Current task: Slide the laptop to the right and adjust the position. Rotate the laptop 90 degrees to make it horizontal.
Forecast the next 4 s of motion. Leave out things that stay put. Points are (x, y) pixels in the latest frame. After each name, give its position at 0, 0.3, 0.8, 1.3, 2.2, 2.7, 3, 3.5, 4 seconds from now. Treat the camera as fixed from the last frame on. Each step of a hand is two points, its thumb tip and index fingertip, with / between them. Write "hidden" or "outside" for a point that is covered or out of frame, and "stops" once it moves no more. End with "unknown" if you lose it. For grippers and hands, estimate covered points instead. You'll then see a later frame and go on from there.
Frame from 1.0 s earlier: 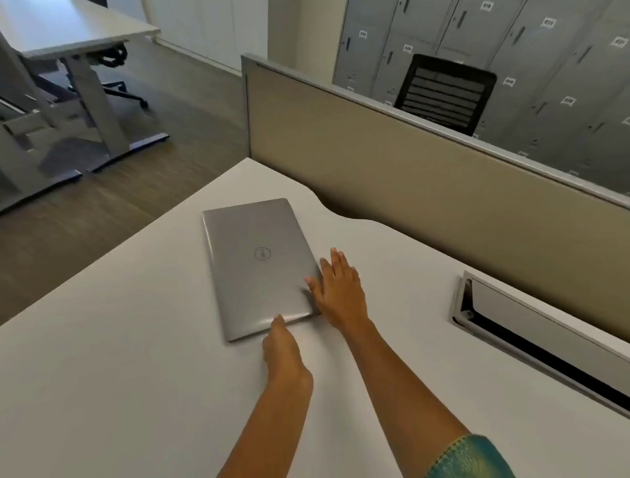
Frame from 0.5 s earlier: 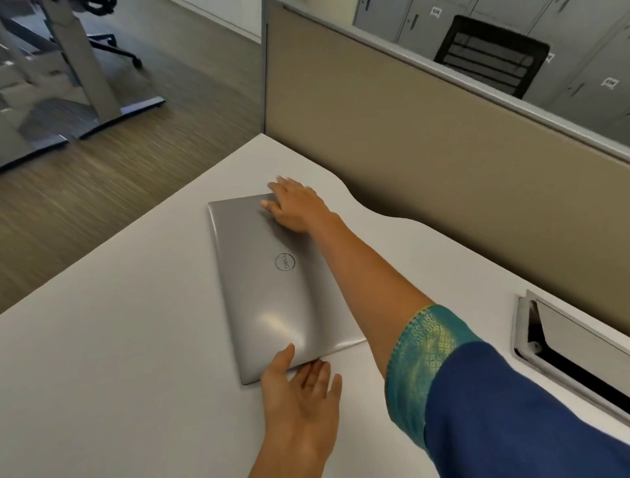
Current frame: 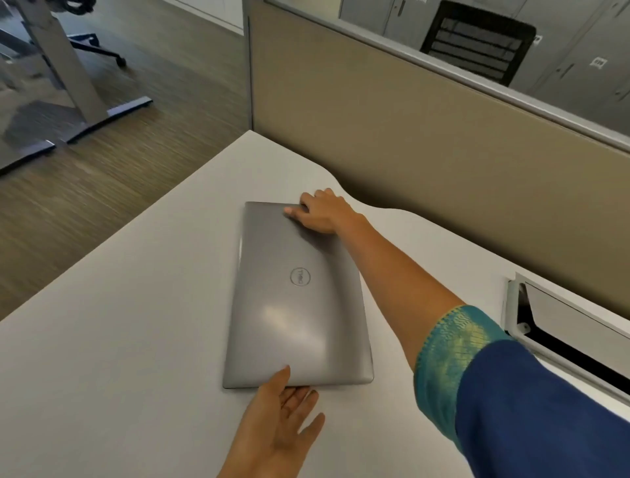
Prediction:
silver Dell laptop: (299, 282) (336, 327) (460, 464) outside outside outside outside outside outside
left hand: (295, 370)/(307, 382) (279, 408)/(284, 403) (348, 466)/(330, 442) outside outside outside outside outside outside
right hand: (289, 209)/(306, 210) (373, 258)/(394, 272) (557, 445)/(549, 466) outside outside outside outside outside outside

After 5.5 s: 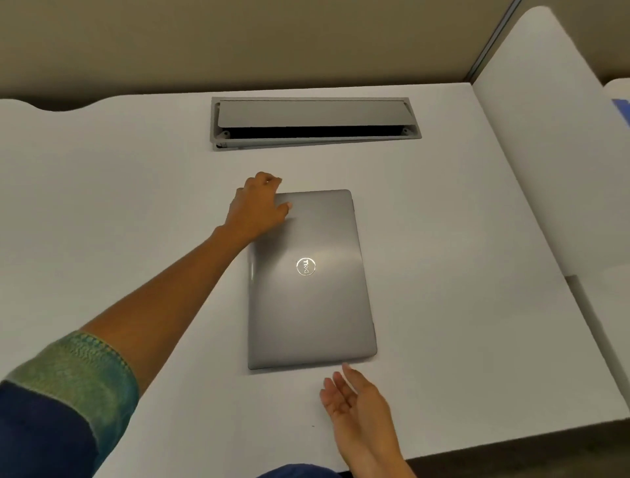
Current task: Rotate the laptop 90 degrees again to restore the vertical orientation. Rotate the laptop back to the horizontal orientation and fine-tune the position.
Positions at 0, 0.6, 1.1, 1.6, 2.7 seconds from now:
silver Dell laptop: (307, 270) (300, 275) (310, 282) (311, 277) (305, 279)
left hand: (289, 205)/(277, 181) (293, 213)/(282, 197) (242, 262)/(228, 253) (228, 294)/(220, 281) (222, 295)/(211, 284)
right hand: (338, 370)/(332, 368) (325, 359)/(325, 352) (391, 299)/(390, 287) (387, 267)/(388, 255) (381, 267)/(380, 254)

